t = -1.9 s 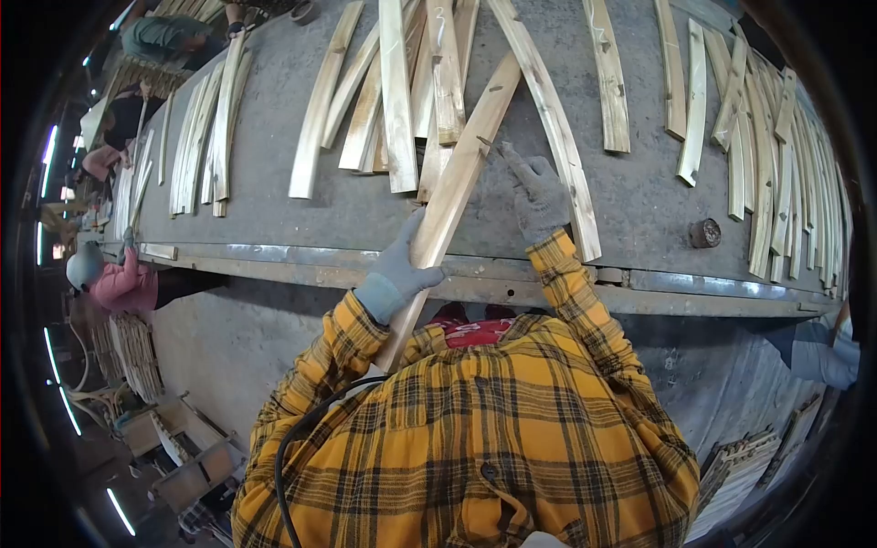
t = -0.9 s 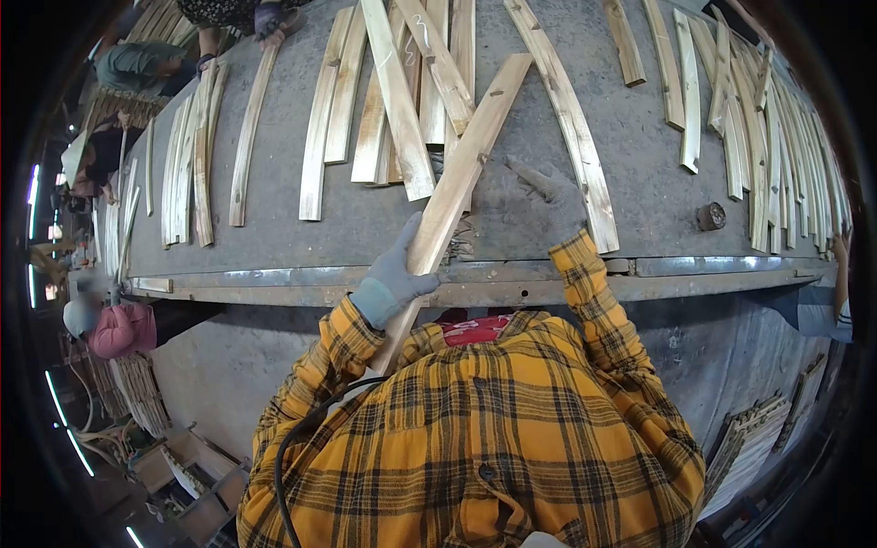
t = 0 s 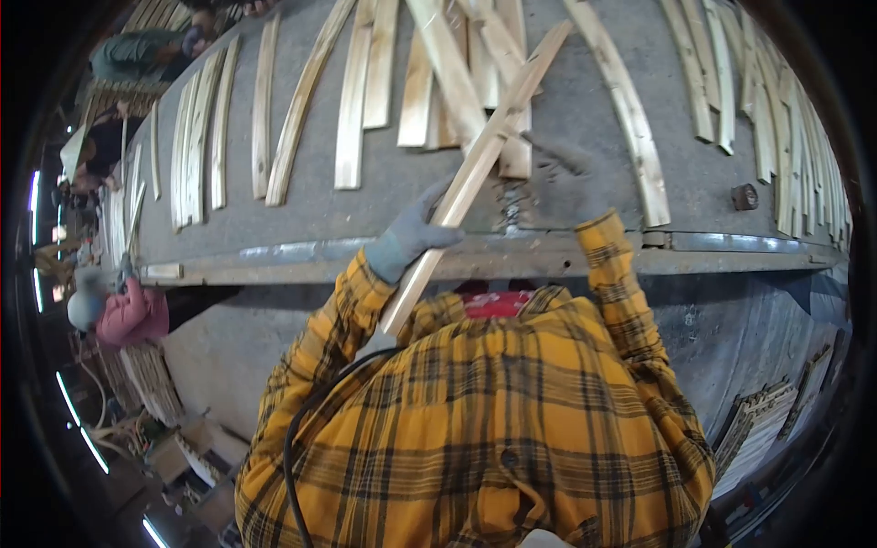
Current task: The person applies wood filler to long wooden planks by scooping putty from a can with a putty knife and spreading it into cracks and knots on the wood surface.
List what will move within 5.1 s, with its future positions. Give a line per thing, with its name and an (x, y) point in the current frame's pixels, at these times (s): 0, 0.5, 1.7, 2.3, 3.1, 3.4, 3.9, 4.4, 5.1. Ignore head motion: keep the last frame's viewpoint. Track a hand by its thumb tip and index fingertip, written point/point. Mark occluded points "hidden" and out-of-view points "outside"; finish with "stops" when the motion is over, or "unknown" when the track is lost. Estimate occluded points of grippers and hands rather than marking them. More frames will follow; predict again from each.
putty knife: (532, 141) (566, 122) hidden (738, 148) (594, 178) (576, 188) (659, 152) (785, 146) (705, 98)
tan wooden plank with knots: (476, 167) (529, 64) (779, 189) (654, 85) (609, 80) (605, 78) (616, 79) (743, 86) (764, 104)
pale plank with chalk mark: hidden hidden hidden outside outside outside outside outside (628, 2)
left hand: (463, 236)/(459, 181) (521, 202)/(483, 129) (683, 248)/(682, 239) (626, 211)/(623, 176) (532, 116)/(571, 148) (534, 119)/(569, 148) (565, 138)/(592, 169) (591, 93)/(560, 57) (632, 104)/(617, 61)
right hand: (540, 162)/(535, 136) (529, 143)/(532, 121) (793, 182)/(789, 141) (727, 171)/(720, 147) (633, 215)/(619, 186) (618, 222)/(599, 193) (637, 166)/(637, 156) (767, 155)/(762, 150) (787, 175)/(794, 175)

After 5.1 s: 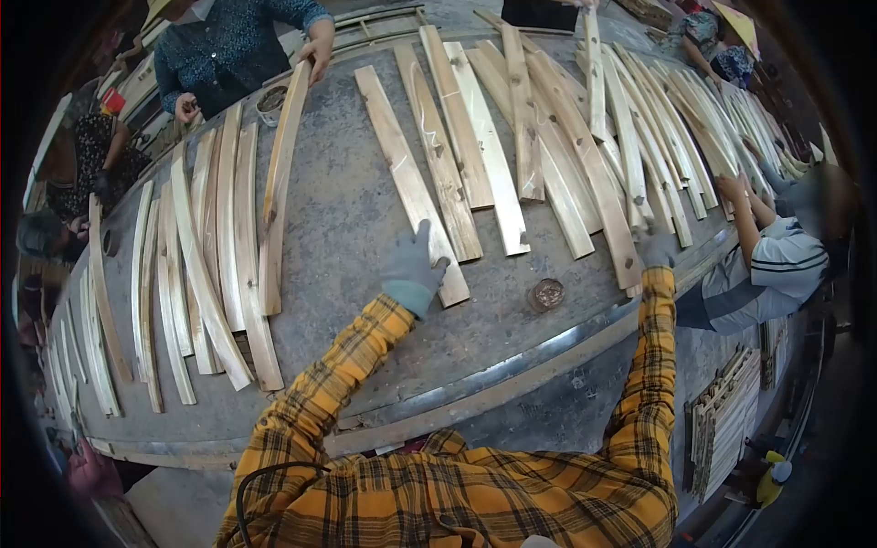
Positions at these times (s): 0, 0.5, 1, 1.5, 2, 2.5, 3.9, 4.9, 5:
putty knife: (518, 213) (455, 217) (492, 249) (528, 283) (340, 358) (229, 391) (243, 360) hidden hidden
pale plank with chalk mark: (407, 175) (397, 178) (408, 155) (429, 159) stops
light wooden plank with small knot: (248, 260) (248, 260) (243, 250) (244, 268) (224, 359) (212, 385) (208, 372) (237, 372) (294, 327)
whitish wooden plank: (193, 274) (193, 274) (193, 274) (193, 274) (193, 274) (193, 274) (193, 274) (193, 274) (153, 323)
left hand: (445, 259)/(423, 222) (448, 301)/(424, 251) (298, 334)/(259, 308) (264, 355)/(251, 333) (220, 438)/(252, 439) (201, 447)/(235, 452) (199, 456)/(217, 472) (210, 459)/(224, 460) (186, 417)/(188, 415)
right hand: (630, 226)/(639, 218) (452, 222)/(484, 203) (443, 237)/(472, 192) (539, 306)/(553, 274) (339, 367)/(342, 346) (249, 409)/(226, 389) (248, 368)/(250, 370) (216, 365)/(224, 361) (268, 317)/(278, 318)

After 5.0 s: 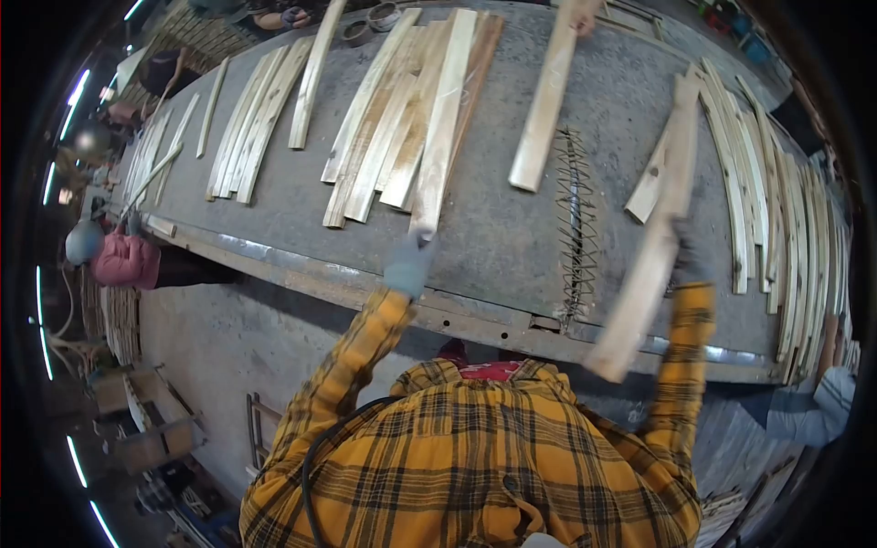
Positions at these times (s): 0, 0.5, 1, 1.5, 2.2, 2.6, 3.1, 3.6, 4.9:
putty knife: hidden hidden (450, 238) (489, 226) (649, 258) (763, 265) (668, 277) (512, 250) (611, 255)
small can of brown putty: (665, 285) (665, 285) (665, 285) (665, 285) (665, 285) (665, 285) (674, 283) (521, 256) (493, 244)
light wooden plank with small knot: (663, 233) (727, 199) hidden hidden hidden hidden hidden hidden hidden
whitish wooden plank: (444, 121) (442, 142) (439, 193) (485, 195) (622, 235) (751, 214) (741, 212) (741, 212) hidden
brownish plank with chalk squiggle: (474, 89) (474, 89) (474, 89) (474, 89) (474, 89) (474, 89) (471, 108) (444, 136) (570, 187)
left hand: (444, 241)/(432, 239) (427, 257)/(403, 237) (391, 266)/(411, 254) (458, 291)/(430, 246) (469, 240)/(459, 216) (504, 212)/(490, 187) (463, 198)/(432, 183) (440, 232)/(425, 204) (310, 197)/(295, 170)
right hand: (676, 216)/(666, 219) (714, 220)/(706, 203) (462, 258)/(454, 245) (474, 243)/(477, 251) (621, 275)/(618, 275) (753, 277)/(755, 275) (661, 296)/(682, 267) (509, 266)/(531, 243) (573, 260)/(562, 266)

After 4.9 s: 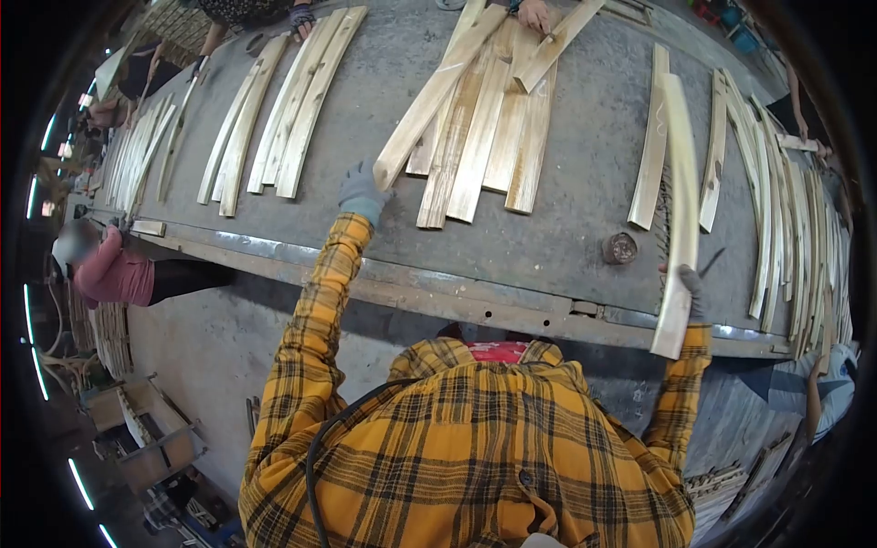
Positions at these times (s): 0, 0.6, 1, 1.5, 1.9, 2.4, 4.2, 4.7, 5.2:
putty knife: (710, 263) (580, 222) (474, 199) (425, 149) (414, 155) (401, 173) hidden (623, 211) (549, 228)
brownish plank with chalk squiggle: (682, 205) (720, 185) stops
long wooden plank with dark crack: (436, 93) (415, 190) (394, 216) (376, 245) (376, 238) (381, 238) (713, 249) (753, 228) (753, 228)
pale plank with chalk squiggle and edge knot: (480, 137) (480, 137) (480, 137) (480, 137) (480, 137) (480, 137) (480, 137) (489, 129) (444, 153)
left hand: (389, 187)/(369, 155) (378, 308)/(396, 281) (350, 303)/(381, 302) (322, 368)/(341, 350) (315, 362)/(332, 344) (314, 355)/(325, 351) (462, 232)/(454, 236) (470, 201)/(454, 182) (383, 267)/(390, 239)
right hand: (685, 266)/(667, 268) (621, 219)/(624, 205) (480, 227)/(478, 214) (451, 162)/(440, 150) (437, 167)/(426, 156) (416, 186)/(410, 177) (764, 212)/(753, 216) (619, 227)/(626, 211) (541, 242)/(544, 231)

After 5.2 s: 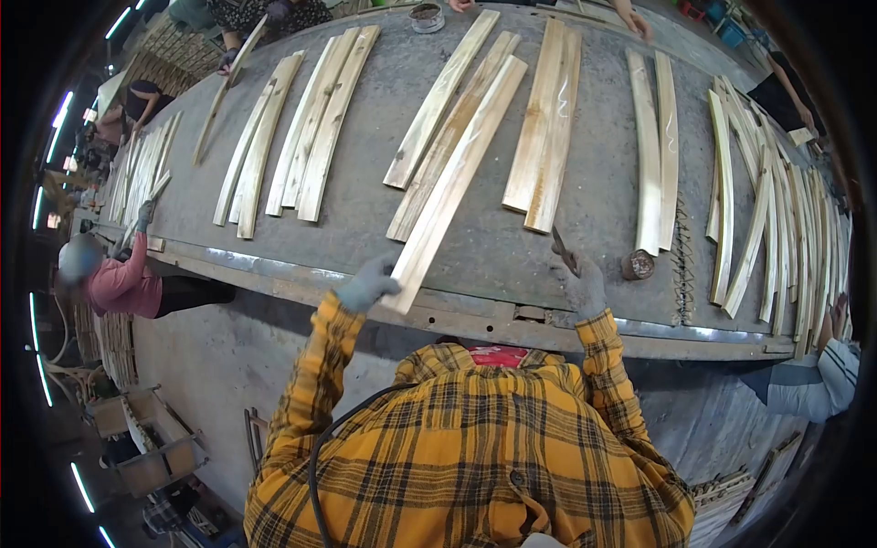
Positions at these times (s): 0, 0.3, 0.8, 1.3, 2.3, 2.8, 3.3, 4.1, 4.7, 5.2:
putty knife: (560, 247) (513, 219) (466, 200) (596, 220) (608, 252) (527, 212) (537, 214) (542, 226) (556, 223) (567, 235)
pale plank with chalk squiggle and edge knot: (458, 175) (433, 197) (405, 226) (410, 203) (444, 233) (448, 229) (457, 225) (470, 215) (473, 211) (482, 210)
left hand: (402, 288)/(407, 260) (365, 324)/(371, 291) (329, 339)/(330, 306) (345, 340)/(341, 310) (304, 299)/(319, 265) (300, 296)/(321, 257) (309, 285)/(333, 246) (300, 253)/(336, 224) (298, 242)/(336, 217) (294, 235)/(335, 213)
right hand: (553, 261)/(555, 250) (515, 237)/(511, 227) (473, 216)/(468, 195) (607, 243)/(607, 229) (621, 267)/(620, 256) (536, 249)/(536, 223) (549, 257)/(548, 225) (554, 262)/(553, 232) (558, 266)/(564, 235) (565, 267)/(568, 241)

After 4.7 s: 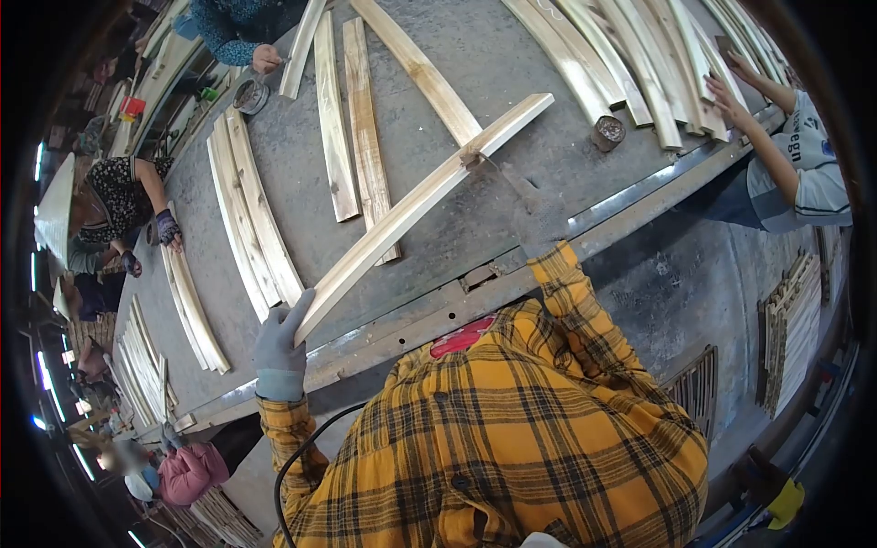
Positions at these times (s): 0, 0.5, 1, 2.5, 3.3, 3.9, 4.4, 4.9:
putty knife: (489, 164) (506, 167) (492, 171) hidden hidden (330, 244) (310, 262) (292, 281)
small can of brown putty: (607, 133) (607, 133) (607, 133) (615, 121) (503, 162) (337, 258) (313, 294) (298, 298)
pale plank with chalk squiggle and edge knot: (414, 205) (421, 199) (424, 189) (542, 20) (579, 15) stops
wooden plank with dark knot near end: (333, 118) (333, 118) (333, 118) (333, 118) (330, 99) (308, 213) (300, 236) (303, 230)
left hand: (294, 331)/(308, 291) (287, 329)/(304, 290) (279, 316)/(301, 278) (569, 91)/(569, 92) (354, 185)/(309, 175) (278, 312)/(303, 299) (270, 332)/(291, 331) (292, 344)/(305, 356)
right hand: (517, 198)/(503, 170) (524, 195)/(511, 171) (524, 199)/(510, 177) (602, 127)/(635, 99) (498, 165)/(513, 141) (346, 265)/(347, 231) (325, 290)/(323, 252) (285, 303)/(294, 300)

